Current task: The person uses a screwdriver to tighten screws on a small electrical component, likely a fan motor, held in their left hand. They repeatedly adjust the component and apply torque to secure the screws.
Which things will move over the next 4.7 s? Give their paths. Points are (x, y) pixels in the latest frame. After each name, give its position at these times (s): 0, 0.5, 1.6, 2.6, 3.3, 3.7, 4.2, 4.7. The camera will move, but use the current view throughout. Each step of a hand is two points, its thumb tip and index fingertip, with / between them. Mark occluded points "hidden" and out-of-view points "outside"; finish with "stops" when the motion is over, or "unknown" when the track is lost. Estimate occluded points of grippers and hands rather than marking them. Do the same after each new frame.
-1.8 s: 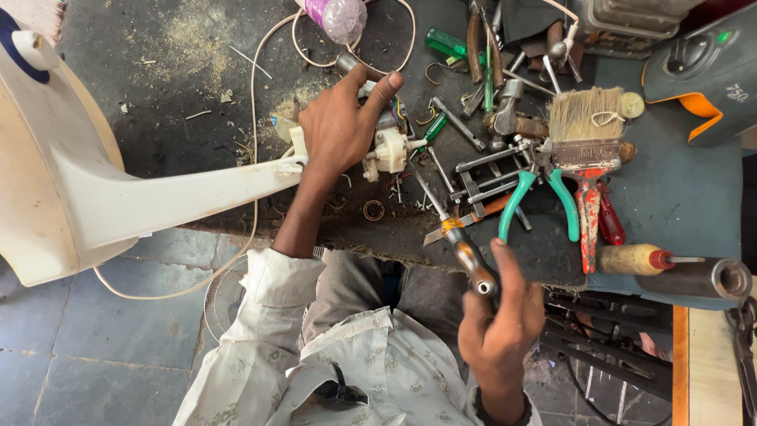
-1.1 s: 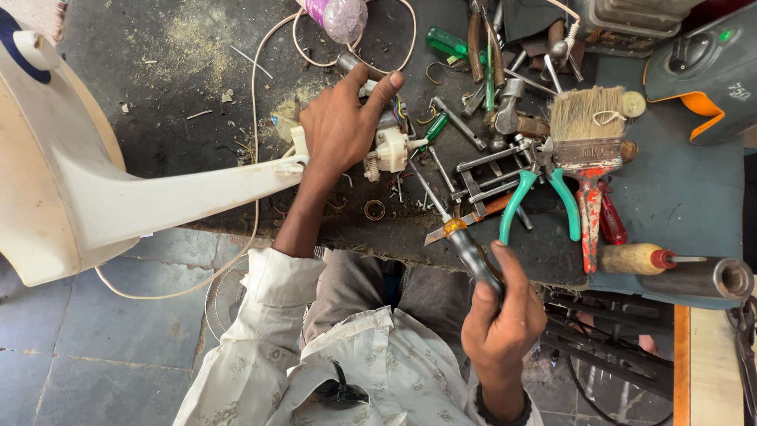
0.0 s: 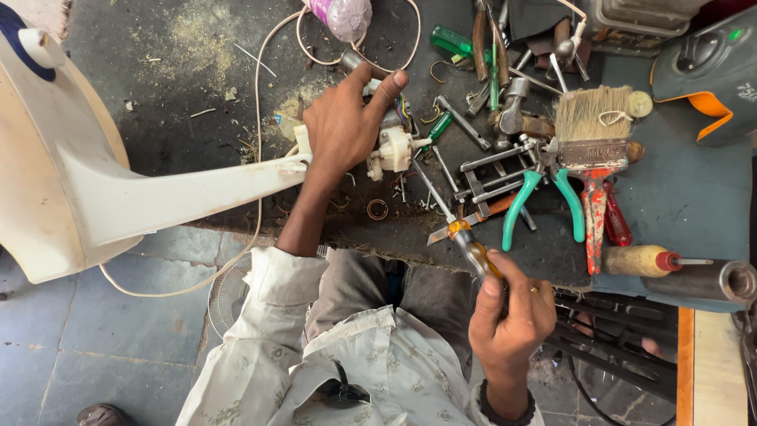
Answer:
right hand: (484, 275)/(496, 252) (495, 275)/(521, 245) (458, 288)/(502, 255) (516, 296)/(520, 274) (567, 332)/(478, 318) (494, 324)/(505, 291) (475, 270)/(510, 257) (476, 280)/(505, 260)

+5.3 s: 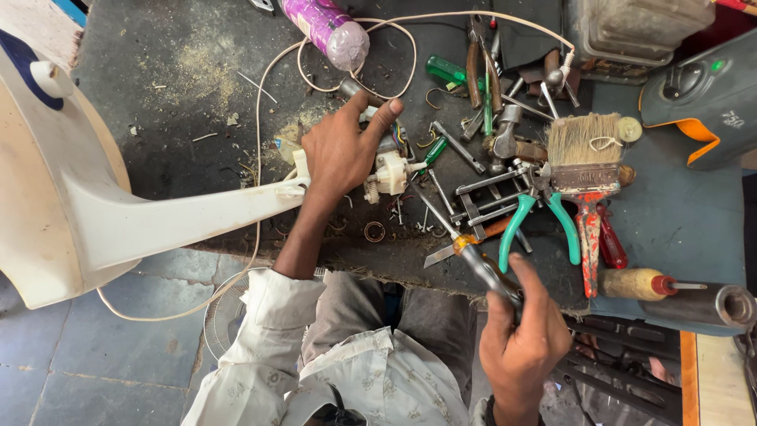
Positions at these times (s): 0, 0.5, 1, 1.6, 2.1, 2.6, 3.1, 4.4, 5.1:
black and orange screwdriver: (465, 245) (458, 246) (462, 245) (467, 242) (506, 208) (438, 158) stops
right hand: (487, 285)/(522, 256) (474, 292)/(491, 270) (482, 290)/(492, 281) (484, 284)/(501, 272) (519, 251)/(525, 234) (409, 200)/(419, 188) (403, 183)/(415, 169) (400, 180)/(413, 171) (406, 223)/(418, 223)

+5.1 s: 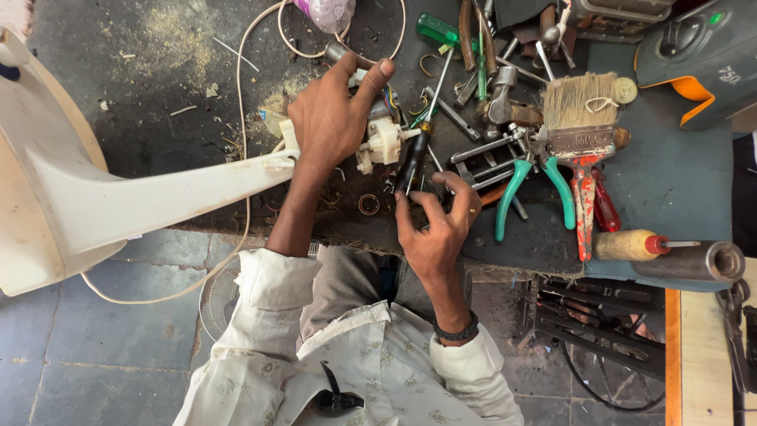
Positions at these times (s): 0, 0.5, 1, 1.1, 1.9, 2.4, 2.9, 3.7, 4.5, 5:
black and orange screwdriver: (425, 130) (425, 130) (435, 131) (451, 142) (422, 233) (414, 227) (418, 227) (398, 242) stops
left hand: (390, 68)/(368, 79) (389, 69)/(368, 79) (391, 69)/(365, 74) (392, 70)/(364, 70) (396, 78)/(360, 68) (393, 76)/(363, 70) (395, 76)/(366, 71) (396, 75)/(362, 67) (395, 71)/(355, 62) (397, 71)/(355, 61)
right hand: (399, 197)/(411, 198) (383, 193)/(411, 174) (418, 179)/(434, 154) (454, 188)/(470, 170) (465, 282)/(477, 263) (459, 275)/(471, 257) (461, 275)/(472, 257) (397, 282)/(425, 270) (404, 287)/(429, 269) (415, 294)/(432, 276)

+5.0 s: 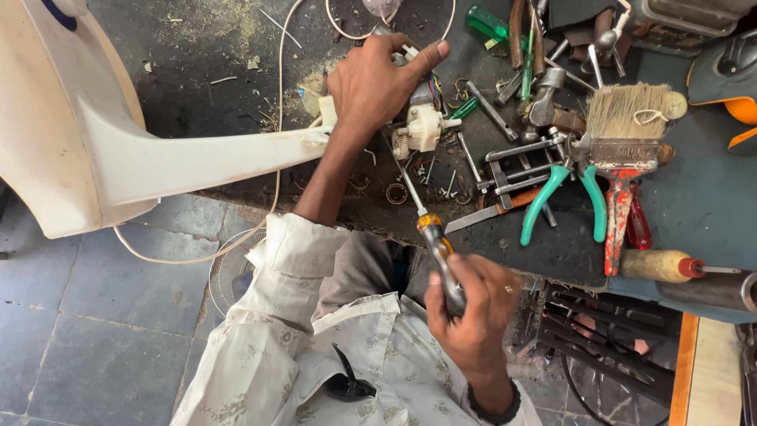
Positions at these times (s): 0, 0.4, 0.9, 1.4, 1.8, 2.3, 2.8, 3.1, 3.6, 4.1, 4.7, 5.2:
right hand: (439, 282)/(462, 266) (426, 292)/(463, 268) (448, 273)/(468, 246) (448, 267)/(465, 245) (445, 275)/(455, 260) (421, 283)/(447, 269) (443, 273)/(457, 258) (439, 281)/(454, 263) (441, 279)/(459, 271) (423, 283)/(444, 278) (442, 277)/(453, 256) (424, 284)/(450, 289)

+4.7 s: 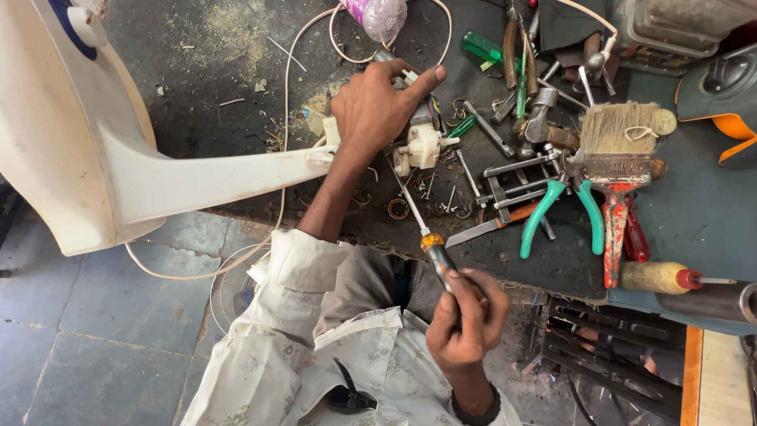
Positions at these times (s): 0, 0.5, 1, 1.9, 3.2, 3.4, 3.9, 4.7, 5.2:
black and orange screwdriver: (433, 244) (428, 243) (429, 243) (437, 242) (434, 241) (433, 244) (430, 245) (355, 261) (399, 284)
right hand: (445, 290)/(456, 269) (427, 297)/(453, 301) (416, 301)/(458, 286) (449, 289)/(460, 270) (422, 305)/(467, 276) (449, 290)/(461, 266) (435, 295)/(466, 278) (347, 274)/(358, 255) (395, 290)/(408, 296)

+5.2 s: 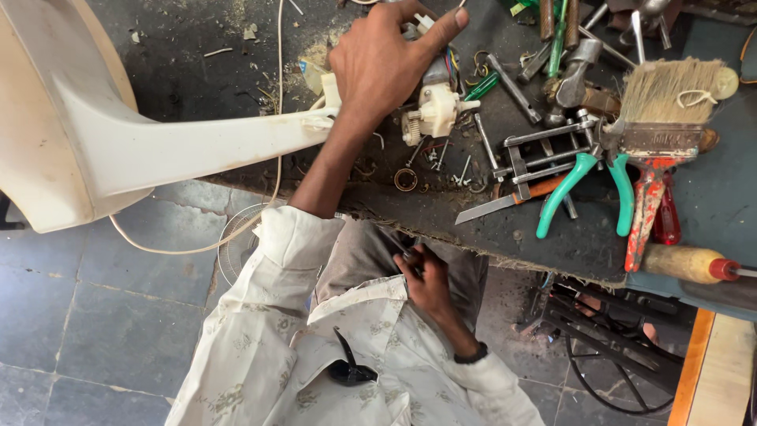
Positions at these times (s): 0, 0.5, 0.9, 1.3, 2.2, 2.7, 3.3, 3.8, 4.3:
black and orange screwdriver: (402, 250) (430, 229) (437, 228) (434, 229) (427, 227) (432, 229) stops
left hand: (463, 21)/(419, 11) (464, 13)/(423, 6) (465, 16)/(426, 9) (467, 16)/(426, 9) (416, 190)/(434, 207) (423, 182)/(429, 203) (422, 178)/(429, 195) (421, 174)/(439, 182) (419, 178)/(446, 173)
right hand: (398, 256)/(412, 262) (432, 267)/(447, 235) (434, 263)/(456, 241) (429, 262)/(444, 246) (411, 286)/(446, 269) (419, 291)/(426, 278) (435, 286)/(419, 283) (439, 296)/(438, 285) (443, 288)/(467, 269)

